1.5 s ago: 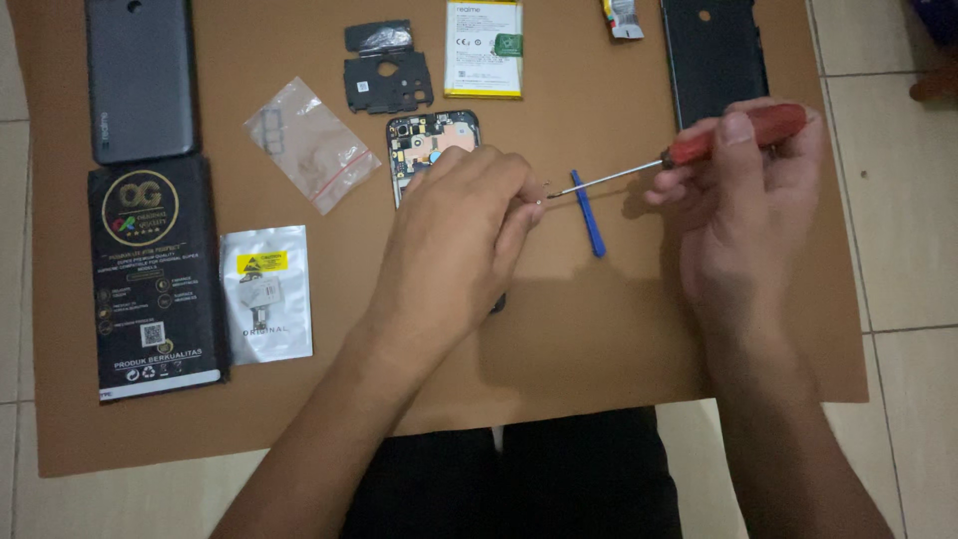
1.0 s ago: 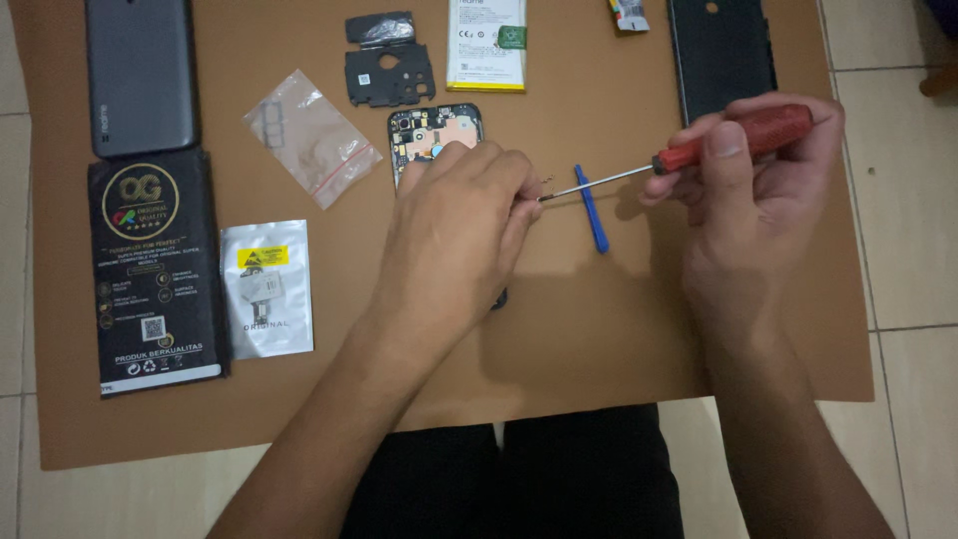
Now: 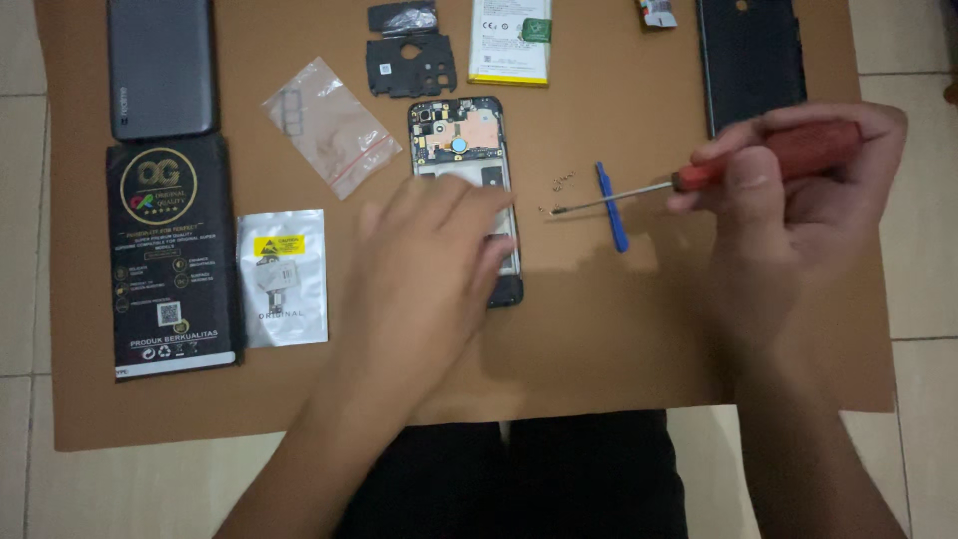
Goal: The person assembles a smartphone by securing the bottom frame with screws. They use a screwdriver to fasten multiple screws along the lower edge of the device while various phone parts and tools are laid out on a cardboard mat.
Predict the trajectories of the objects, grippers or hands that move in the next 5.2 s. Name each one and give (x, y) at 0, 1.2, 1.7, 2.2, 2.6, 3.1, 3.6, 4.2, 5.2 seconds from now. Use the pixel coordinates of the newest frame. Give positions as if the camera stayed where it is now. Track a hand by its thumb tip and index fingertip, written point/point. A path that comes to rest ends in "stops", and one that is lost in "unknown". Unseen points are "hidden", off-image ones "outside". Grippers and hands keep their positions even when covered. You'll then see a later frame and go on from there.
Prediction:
red-handled screwdriver: (700, 177) (617, 233) (608, 237) (600, 244) (595, 253) (592, 249) (542, 233) (522, 237) (531, 229)
tiny screw: (552, 213) (511, 273) (510, 272) (509, 272) (505, 275) (505, 276) hidden hidden hidden
left hand: (507, 249)/(504, 208) (508, 355)/(484, 286) (513, 357)/(485, 288) (514, 356)/(494, 286) (514, 357)/(497, 285) (516, 356)/(499, 283) (514, 358)/(498, 284) (515, 356)/(498, 281) (538, 286)/(542, 214)
right hand: (741, 146)/(781, 135) (633, 214)/(672, 173) (621, 224)/(657, 183) (610, 237)/(654, 193) (605, 246)/(655, 201) (582, 253)/(635, 190) (520, 264)/(499, 163) (555, 242)/(514, 195) (526, 261)/(517, 193)

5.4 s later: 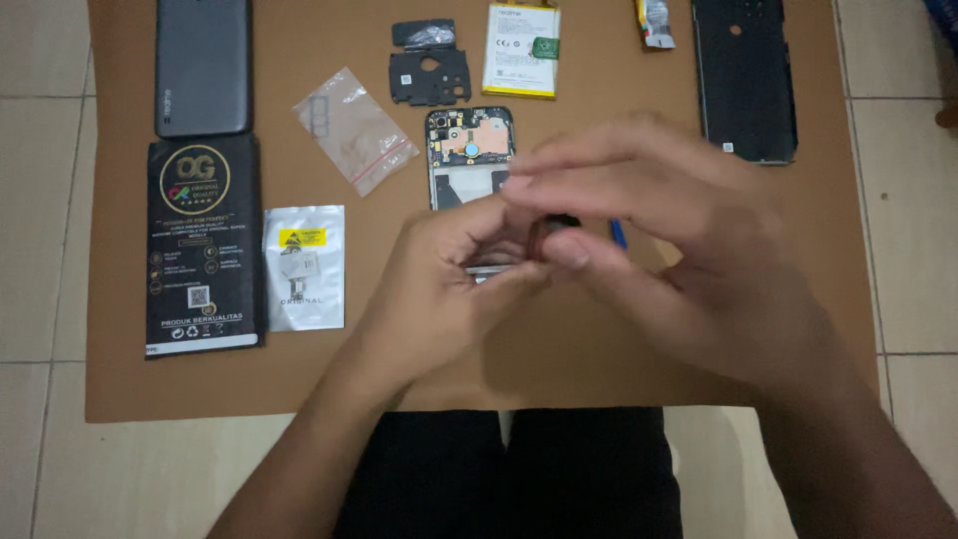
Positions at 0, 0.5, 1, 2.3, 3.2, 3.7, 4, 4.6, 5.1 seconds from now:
red-handled screwdriver: (548, 232) (557, 234) (551, 224) (543, 228) (561, 241) (568, 252) (549, 243) (682, 220) (701, 236)
left hand: (557, 266)/(563, 234) (567, 277)/(560, 229) (552, 261)/(548, 235) (551, 256)/(536, 236) (560, 268)/(535, 239) (550, 271)/(547, 248) (551, 274)/(551, 237) (501, 310)/(497, 278) (504, 324)/(494, 290)
right hand: (542, 242)/(524, 192) (528, 265)/(529, 200) (544, 271)/(527, 184) (515, 265)/(520, 190) (531, 272)/(514, 182) (552, 299)/(525, 200) (521, 287)/(490, 177) (733, 204)/(781, 149) (761, 225)/(797, 184)

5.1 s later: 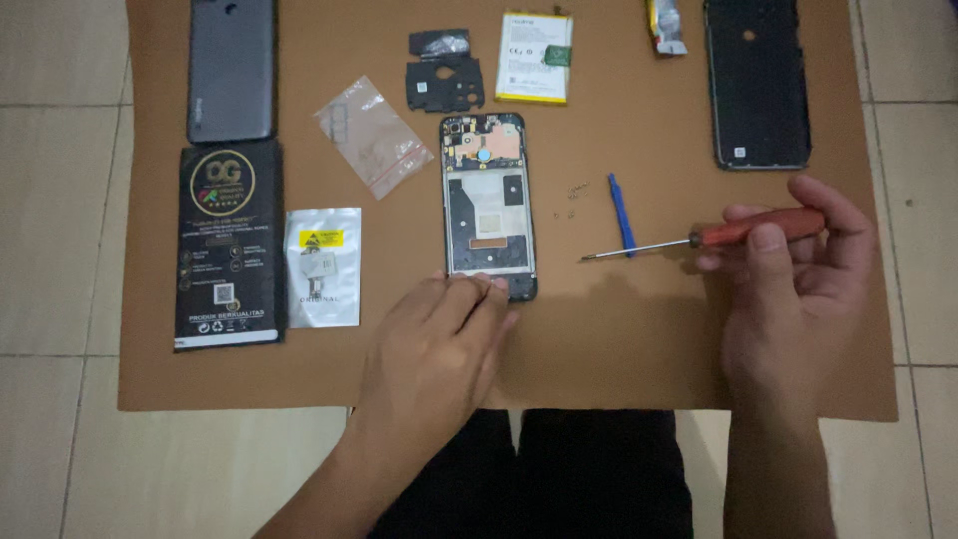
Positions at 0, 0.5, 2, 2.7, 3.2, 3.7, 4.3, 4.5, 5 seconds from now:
red-handled screwdriver: (707, 237) (696, 211) (707, 197) (698, 227) (604, 278) (603, 279) (601, 283) stops
tiny screw: hidden hidden (591, 182) (569, 222) (471, 295) stops
left hand: (511, 321)/(502, 288) (495, 316)/(497, 278) (448, 260)/(453, 226) (452, 256)/(459, 227) (471, 313)/(467, 284) (461, 300)/(459, 291) stops
right hand: (766, 226)/(802, 185) (743, 212)/(782, 185) (760, 195)/(796, 173) (755, 226)/(787, 205) (661, 270)/(681, 240) (658, 276)/(681, 246) (653, 280)/(683, 254) (652, 283)/(693, 247) (644, 287)/(687, 261)

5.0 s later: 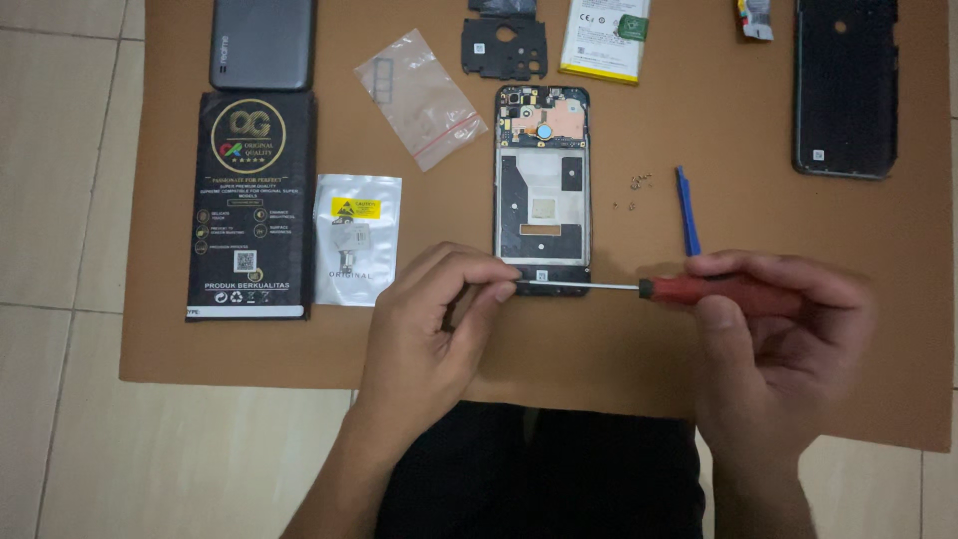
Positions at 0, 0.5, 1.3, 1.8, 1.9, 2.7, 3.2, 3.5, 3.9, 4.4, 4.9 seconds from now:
red-handled screwdriver: (659, 290) (692, 260) (595, 240) (585, 243) (581, 244) (537, 229) (508, 219) (511, 219) (489, 223) (497, 230) (480, 239)
tiny screw: (516, 280) (562, 269) (492, 263) (488, 266) (488, 266) hidden hidden hidden hidden hidden hidden
left hand: (503, 288)/(505, 276) (481, 284)/(491, 251) (469, 330)/(491, 288) (466, 329)/(488, 288) (466, 330)/(488, 289) (492, 272)/(496, 238) (495, 267)/(502, 242) (489, 265)/(486, 241) (491, 267)/(484, 242) (488, 266)/(488, 238) (499, 251)/(484, 228)
right hand: (713, 293)/(765, 269) (727, 255)/(801, 211) (617, 247)/(671, 165) (609, 254)/(655, 170) (603, 255)/(650, 167) (497, 259)/(421, 138) (488, 278)/(428, 189) (469, 294)/(439, 192) (478, 300)/(445, 189) (488, 275)/(457, 202) (459, 281)/(472, 210)

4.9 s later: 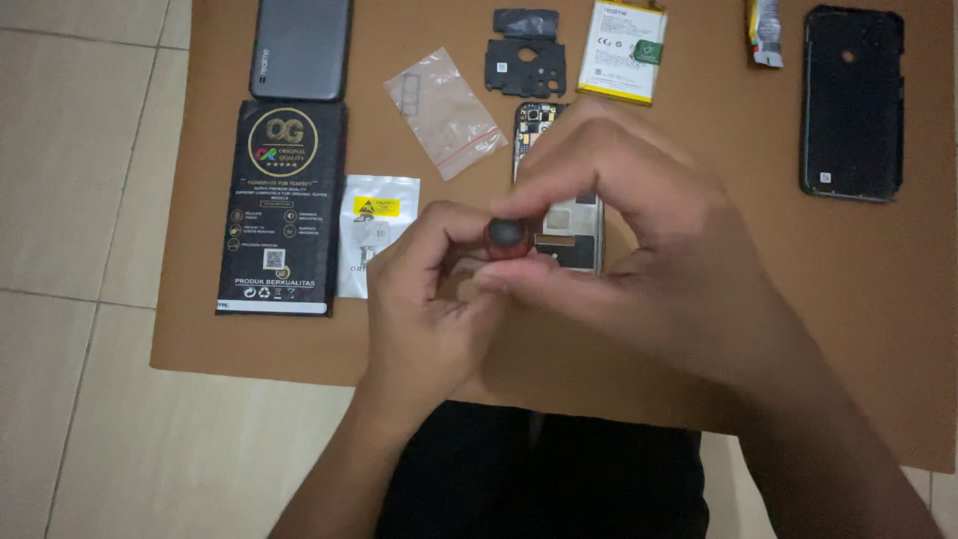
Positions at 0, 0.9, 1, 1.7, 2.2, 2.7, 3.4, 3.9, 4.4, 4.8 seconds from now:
red-handled screwdriver: (506, 240) (535, 233) (532, 231) (532, 240) (638, 198) (601, 230) (595, 231) (559, 228) (545, 224) (516, 247)
left hand: (523, 253)/(508, 231) (530, 268)/(517, 243) (534, 273)/(513, 235) (525, 267)/(517, 236) (470, 289)/(490, 256) (479, 284)/(498, 255) (479, 302)/(503, 272) (477, 304)/(501, 275) (477, 306)/(501, 273) (508, 273)/(513, 243)
right hand: (488, 276)/(501, 211) (521, 277)/(492, 200) (500, 269)/(510, 196) (519, 269)/(479, 205) (684, 162)/(690, 121) (623, 202)/(633, 160) (608, 201)/(625, 161) (578, 249)/(519, 156) (536, 262)/(491, 149) (505, 282)/(449, 176)

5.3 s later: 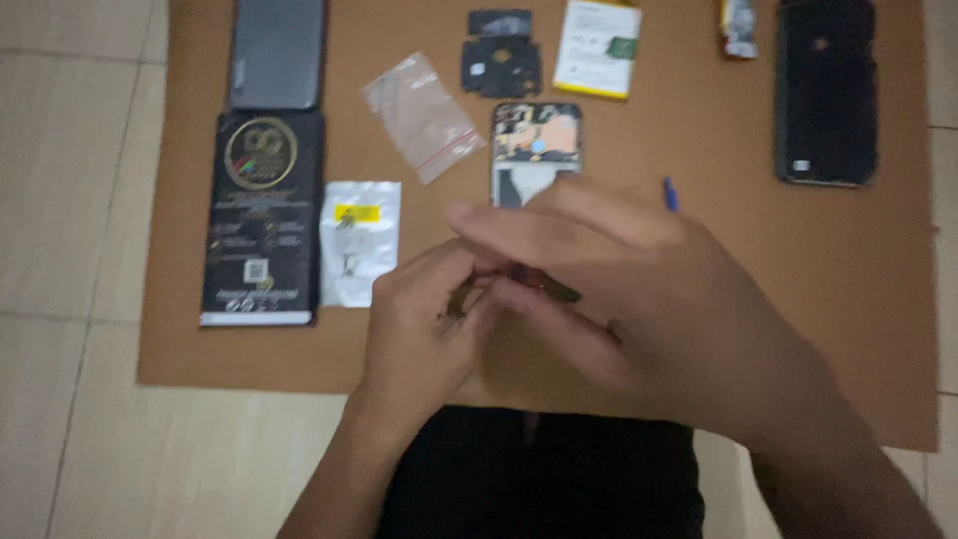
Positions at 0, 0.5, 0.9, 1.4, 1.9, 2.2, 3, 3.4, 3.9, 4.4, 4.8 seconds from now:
red-handled screwdriver: (527, 279) (795, 208) (775, 209) (787, 204) (786, 207) (796, 212) (795, 222) (747, 250) (646, 281) (636, 279) (634, 283)
tiny screw: hidden hidden hidden hidden (652, 190) (654, 198) (649, 211) (605, 258) (513, 307) (507, 301) (502, 299)
left hand: (514, 286)/(506, 254) (586, 307)/(586, 274) (586, 313)/(589, 265) (585, 316)/(588, 265) (588, 312)/(585, 270) (601, 286)/(596, 240) (623, 214)/(638, 174) (508, 247)/(517, 228) (512, 320)/(512, 295) (499, 319)/(499, 298) (492, 311)/(491, 296)
right hand: (504, 307)/(468, 229) (877, 194)/(878, 179) (855, 200)/(857, 180) (870, 199)/(867, 192) (870, 200)/(868, 187) (897, 202)/(877, 197) (897, 210)/(873, 205) (845, 231)/(816, 223) (728, 253)/(699, 248) (717, 253)/(688, 249) (717, 258)/(694, 248)

